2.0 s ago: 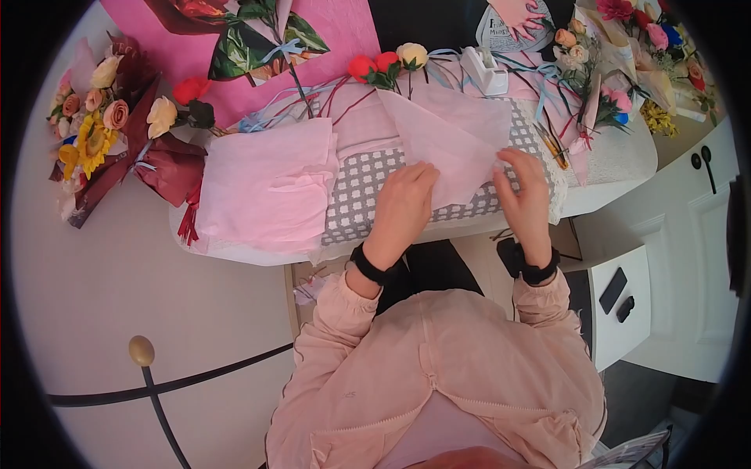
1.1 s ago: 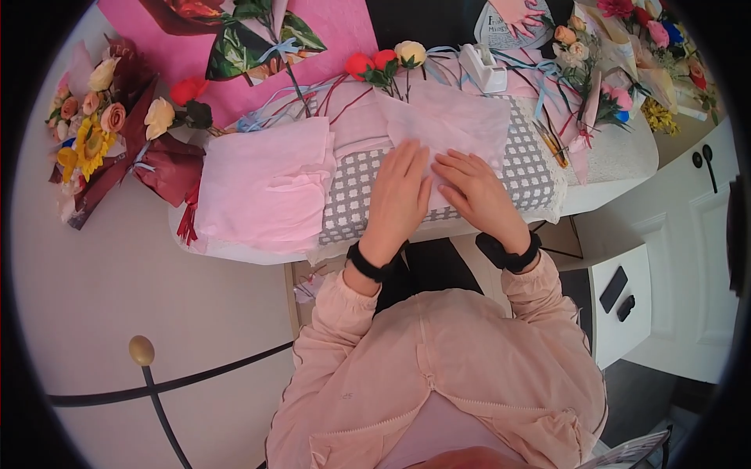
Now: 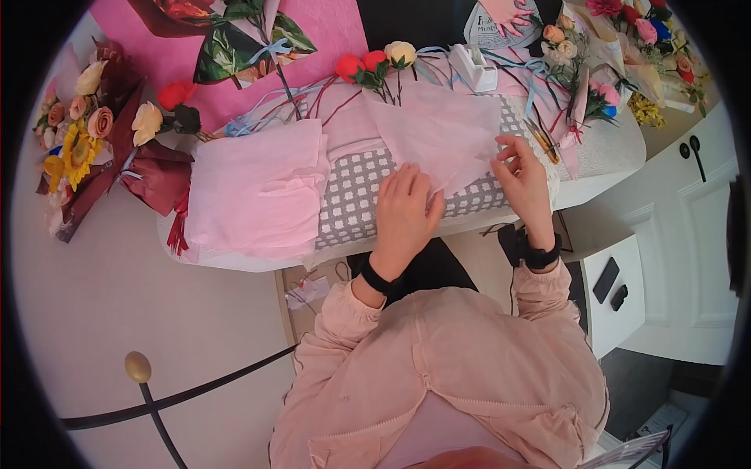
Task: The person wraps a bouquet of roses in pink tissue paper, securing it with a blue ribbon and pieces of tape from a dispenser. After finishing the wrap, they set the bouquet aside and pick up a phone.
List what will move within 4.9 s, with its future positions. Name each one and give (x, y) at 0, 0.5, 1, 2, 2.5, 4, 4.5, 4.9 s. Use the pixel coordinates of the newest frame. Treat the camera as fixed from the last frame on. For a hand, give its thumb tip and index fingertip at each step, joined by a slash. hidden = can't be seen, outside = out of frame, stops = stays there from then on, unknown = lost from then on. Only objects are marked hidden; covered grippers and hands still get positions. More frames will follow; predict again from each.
left hand: (434, 191)/(428, 181) (427, 195)/(425, 186) (435, 199)/(431, 194) (427, 195)/(423, 196) (426, 194)/(424, 175) (431, 196)/(428, 185) stops
right hand: (494, 163)/(499, 139) (452, 175)/(451, 151) (488, 154)/(469, 147) (452, 128)/(462, 133) (453, 130)/(459, 133) (463, 134)/(448, 126) (472, 141)/(452, 134) (458, 133)/(442, 128)

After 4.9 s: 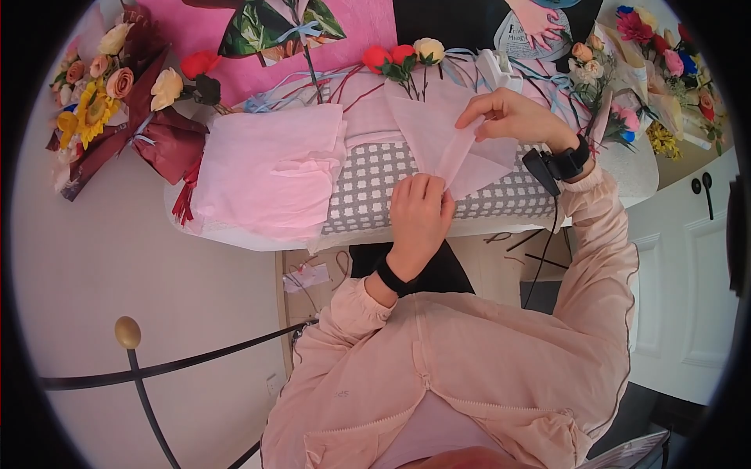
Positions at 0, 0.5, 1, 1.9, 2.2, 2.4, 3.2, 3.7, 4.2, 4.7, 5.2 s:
left hand: (444, 193)/(440, 186) (435, 195)/(433, 189) (429, 193)/(430, 191) (422, 190)/(424, 187) (421, 190)/(422, 187) (425, 190)/(424, 183) (423, 179)/(421, 172) (426, 178)/(418, 178) (426, 179)/(413, 175) (428, 184)/(432, 172) (430, 187)/(432, 173)
right hand: (479, 136)/(464, 129) (470, 130)/(445, 113) (469, 133)/(445, 125) (461, 137)/(444, 130) (454, 132)/(444, 126) (454, 126)/(445, 123) (454, 122)/(448, 125) (434, 109)/(437, 114) (424, 116)/(428, 115) (420, 114)/(423, 108) (396, 100)/(413, 100)

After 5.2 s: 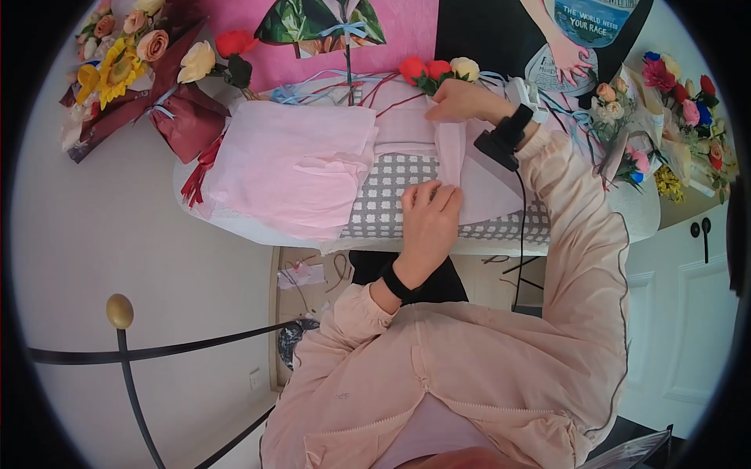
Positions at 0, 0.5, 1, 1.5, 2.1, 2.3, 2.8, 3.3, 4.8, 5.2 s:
pink tissue paper sheet: (474, 158) (476, 156) (484, 151) (484, 163) (485, 164) (485, 161) (489, 157) (491, 162) (496, 153) (491, 151)
left hand: (454, 205)/(458, 192) (453, 206)/(457, 193) (456, 217)/(458, 202) (456, 218)/(460, 200) (458, 218)/(462, 202) (459, 218)/(463, 202) (468, 222)/(466, 202) (455, 203)/(462, 184) (470, 212)/(470, 202) (468, 208)/(471, 201)
right hand: (430, 115)/(446, 117) (450, 81)/(444, 81) (462, 199)/(450, 183) (527, 153)/(527, 135) (503, 194)/(498, 204) (506, 188)/(501, 193) (517, 196)/(513, 192) (519, 201)/(518, 195) (526, 178)/(522, 173) (538, 160)/(533, 159)

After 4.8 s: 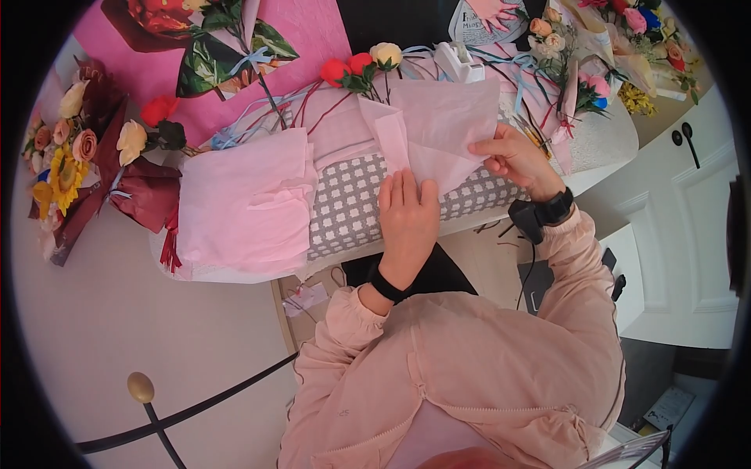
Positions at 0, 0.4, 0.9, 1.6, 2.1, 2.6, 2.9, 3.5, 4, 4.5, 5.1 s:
right hand: (472, 144)/(468, 140) (481, 121)/(477, 121) (489, 124)/(484, 122) (472, 136)/(460, 124) (475, 107)/(466, 96) (483, 115)/(466, 102) (493, 94)/(481, 86) (464, 175)/(437, 161) (471, 185)/(454, 171) (462, 181)/(459, 168) (465, 167)/(470, 143)

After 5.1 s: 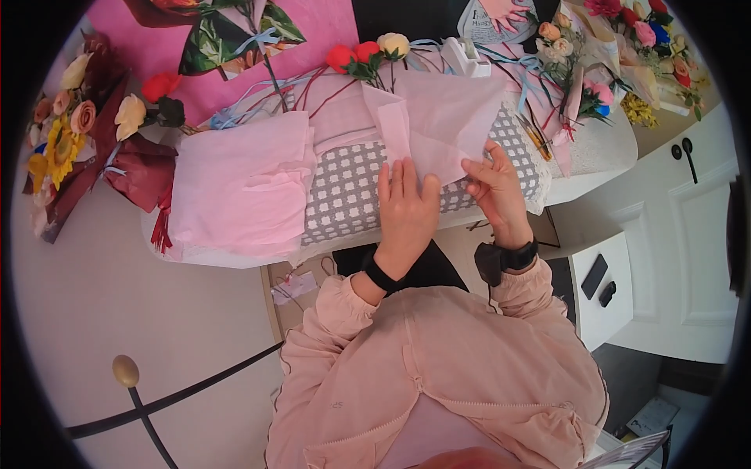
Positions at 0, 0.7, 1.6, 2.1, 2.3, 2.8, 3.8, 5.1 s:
left hand: (429, 189)/(424, 179) (445, 190)/(431, 179) (436, 195)/(423, 177) (419, 192)/(422, 187) (417, 191)/(425, 180) (416, 192)/(426, 179) (413, 193)/(435, 170) (421, 172)/(418, 173)
right hand: (466, 160)/(473, 137) (472, 163)/(461, 150) (466, 162)/(455, 150) (470, 140)/(468, 130) (482, 114)/(477, 90) (487, 101)/(474, 88) (492, 81)/(485, 76) (482, 87)/(482, 90)

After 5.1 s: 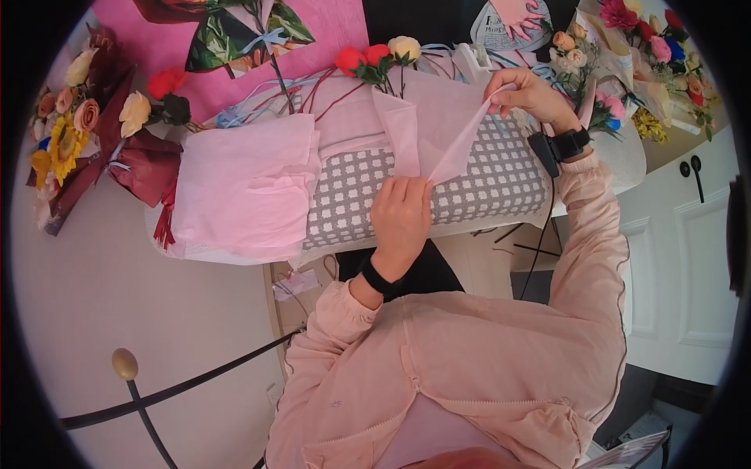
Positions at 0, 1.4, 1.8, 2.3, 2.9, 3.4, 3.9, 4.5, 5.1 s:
right hand: (492, 97)/(492, 101) (473, 93)/(465, 86) (482, 91)/(465, 82) (486, 94)/(469, 89) (483, 93)/(468, 88) (503, 95)/(481, 74) (476, 101)/(470, 101) (476, 107)/(463, 101) (469, 107)/(461, 106)

